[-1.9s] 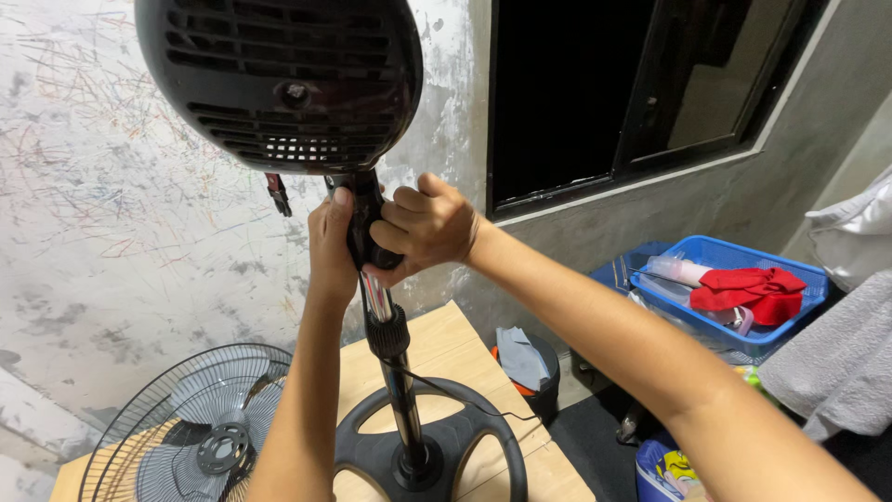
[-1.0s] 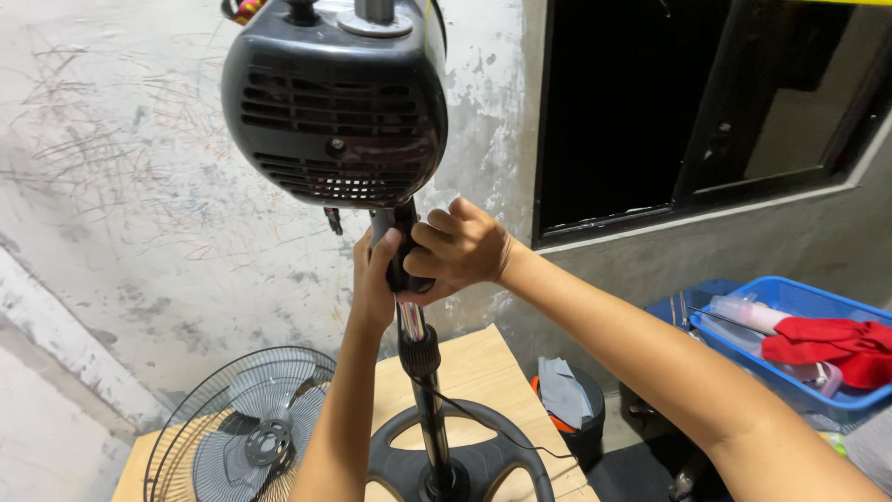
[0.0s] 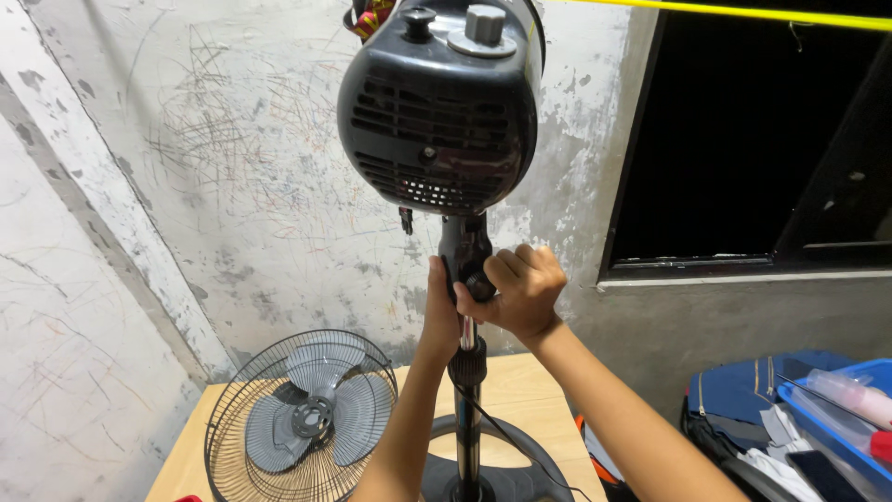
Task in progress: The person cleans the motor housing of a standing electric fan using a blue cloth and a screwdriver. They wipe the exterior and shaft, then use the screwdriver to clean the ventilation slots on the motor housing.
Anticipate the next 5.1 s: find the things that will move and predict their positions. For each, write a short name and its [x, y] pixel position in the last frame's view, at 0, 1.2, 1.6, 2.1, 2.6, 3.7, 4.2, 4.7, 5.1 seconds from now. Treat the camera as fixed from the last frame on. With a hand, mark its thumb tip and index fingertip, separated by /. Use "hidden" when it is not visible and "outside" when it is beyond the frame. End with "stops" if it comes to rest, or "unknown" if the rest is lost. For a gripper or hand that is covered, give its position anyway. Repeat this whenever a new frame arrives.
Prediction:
black standing fan (motor, pole and base): [464, 248] [418, 272] [403, 286] [413, 323] [396, 461] outside outside outside outside
left hand: [429, 259]/[476, 289] [436, 340]/[407, 320] [438, 351]/[402, 335] [449, 364]/[421, 361] [453, 492]/[413, 469] outside outside outside outside
right hand: [455, 277]/[496, 280] [424, 297]/[458, 280] [431, 258]/[432, 252] [386, 253]/[380, 253] [296, 394]/[319, 351] unknown

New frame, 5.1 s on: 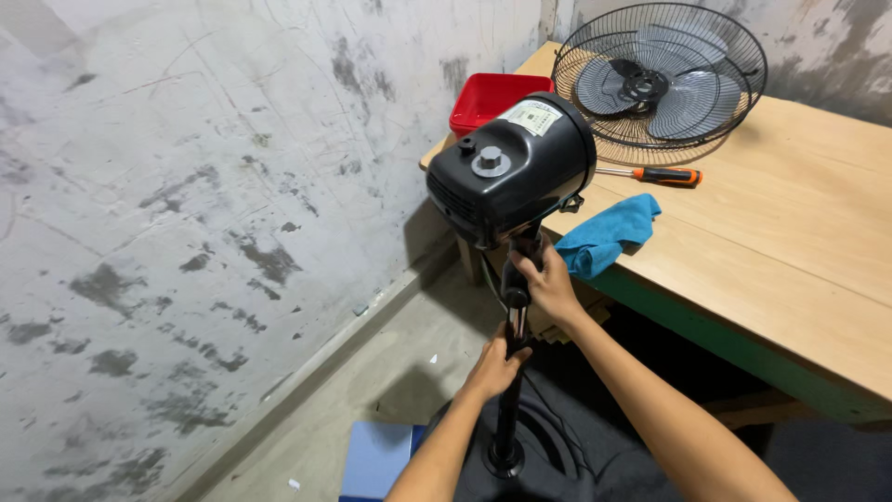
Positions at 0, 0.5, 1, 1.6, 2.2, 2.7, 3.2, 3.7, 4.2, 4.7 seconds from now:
black standing fan (motor, pole and base): [517, 286] [527, 288] [530, 290] [530, 305] [538, 274] [538, 273] [539, 275] stops
left hand: [529, 349]/[513, 322] [528, 340]/[517, 318] [540, 321]/[524, 299] [545, 295]/[529, 274] [545, 276]/[528, 249] [545, 276]/[525, 247] [549, 276]/[527, 249] [554, 282]/[530, 255] [546, 277]/[529, 253] [551, 284]/[530, 256]
right hand: [513, 253]/[518, 237] [534, 257]/[533, 250] [527, 289]/[540, 267] [525, 303]/[531, 285] [535, 273]/[543, 253] [544, 280]/[551, 254] [534, 275]/[560, 258] [544, 287]/[543, 263] [534, 268]/[553, 263] [542, 282]/[553, 259]

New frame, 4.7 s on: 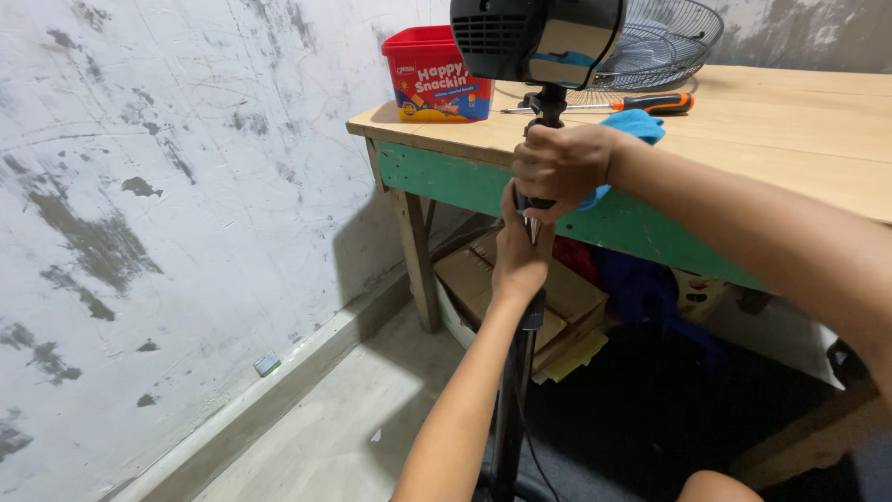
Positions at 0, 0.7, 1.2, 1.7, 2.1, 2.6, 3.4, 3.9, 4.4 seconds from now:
left hand: [548, 216]/[507, 179] [549, 215]/[512, 188] [566, 234]/[550, 260] [553, 237]/[547, 249] [552, 238]/[545, 250] [551, 234]/[545, 248] [563, 222]/[547, 248] [546, 239]/[551, 244] [546, 229]/[537, 249]
right hand: [532, 218]/[545, 173] [539, 147]/[570, 169] [523, 136]/[528, 148] [524, 141]/[529, 150] [524, 139]/[529, 146] [523, 137]/[528, 148] [516, 156]/[522, 162] [511, 158]/[511, 163] [539, 149]/[567, 131]

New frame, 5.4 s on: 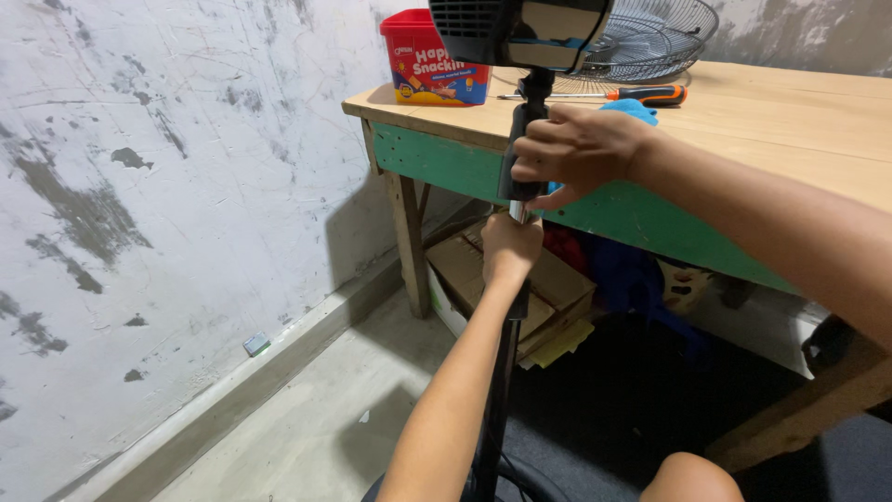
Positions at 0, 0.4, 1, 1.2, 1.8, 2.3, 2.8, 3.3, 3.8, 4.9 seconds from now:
left hand: [536, 216]/[532, 234] [538, 209]/[533, 230] [542, 214]/[537, 230] [540, 211]/[535, 230] [536, 216]/[532, 203] [527, 237]/[530, 199] [536, 217]/[535, 221] [535, 217]/[530, 222] [529, 215]/[524, 216] [536, 223]/[525, 219]
right hand: [533, 210]/[548, 160] [506, 193]/[546, 164] [517, 196]/[540, 170] [513, 188]/[540, 168] [537, 190]/[546, 167] [540, 201]/[546, 163] [527, 205]/[550, 163] [518, 174]/[555, 186] [513, 197]/[554, 173] [512, 181]/[563, 186]

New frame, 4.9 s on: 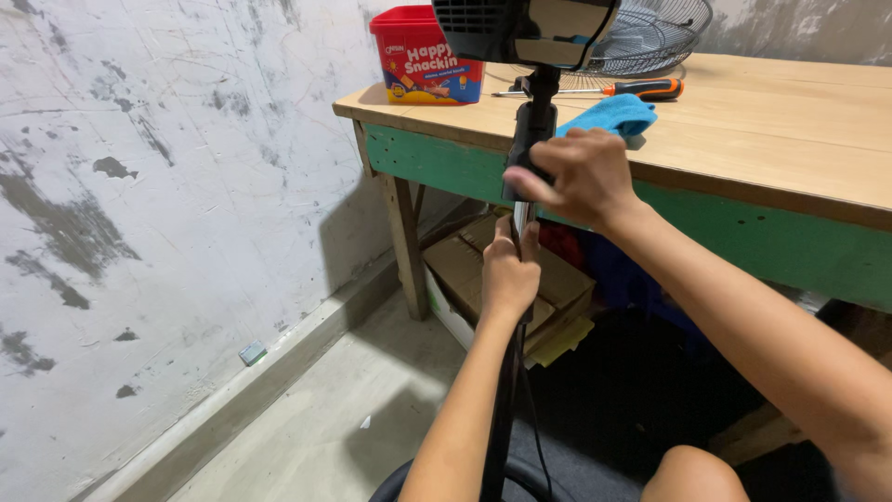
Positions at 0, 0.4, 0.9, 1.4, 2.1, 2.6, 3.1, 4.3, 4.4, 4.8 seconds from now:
black standing fan (motor, pole and base): [523, 213] [530, 216] [523, 211] [522, 209] [486, 196] [465, 70] outside outside outside outside
blue cloth: [613, 119] [613, 119] [613, 119] [613, 119] [613, 119] [613, 119] [613, 119] [587, 84] [609, 44] outside
left hand: [534, 222]/[523, 218] [557, 231]/[547, 237] [538, 215]/[535, 234] [541, 211]/[537, 234] [507, 211]/[505, 212] outside outside outside outside outside
right hand: [508, 179]/[561, 184] [522, 139]/[516, 142] [508, 141]/[507, 149] [508, 140]/[510, 146] [470, 146]/[480, 143] [470, 193]/[482, 184] [547, 245]/[542, 246] [607, 81]/[617, 91] [635, 32]/[632, 39] outside

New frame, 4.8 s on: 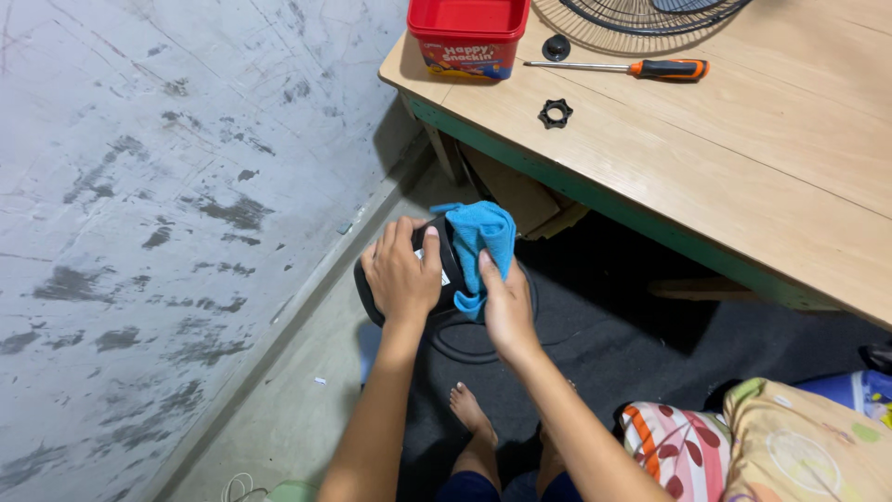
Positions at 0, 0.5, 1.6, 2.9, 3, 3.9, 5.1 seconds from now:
black standing fan (motor, pole and base): [438, 279] [439, 291] [446, 281] [457, 278] [456, 275] stops
blue cloth: [479, 251] [483, 258] [454, 237] [533, 263] [532, 294] [492, 298] [497, 314]
right hand: [486, 260]/[478, 244] [488, 294]/[484, 279] [461, 262]/[458, 222] [554, 241]/[540, 241] [540, 273]/[528, 266] [492, 315]/[481, 268] [504, 313]/[493, 277]

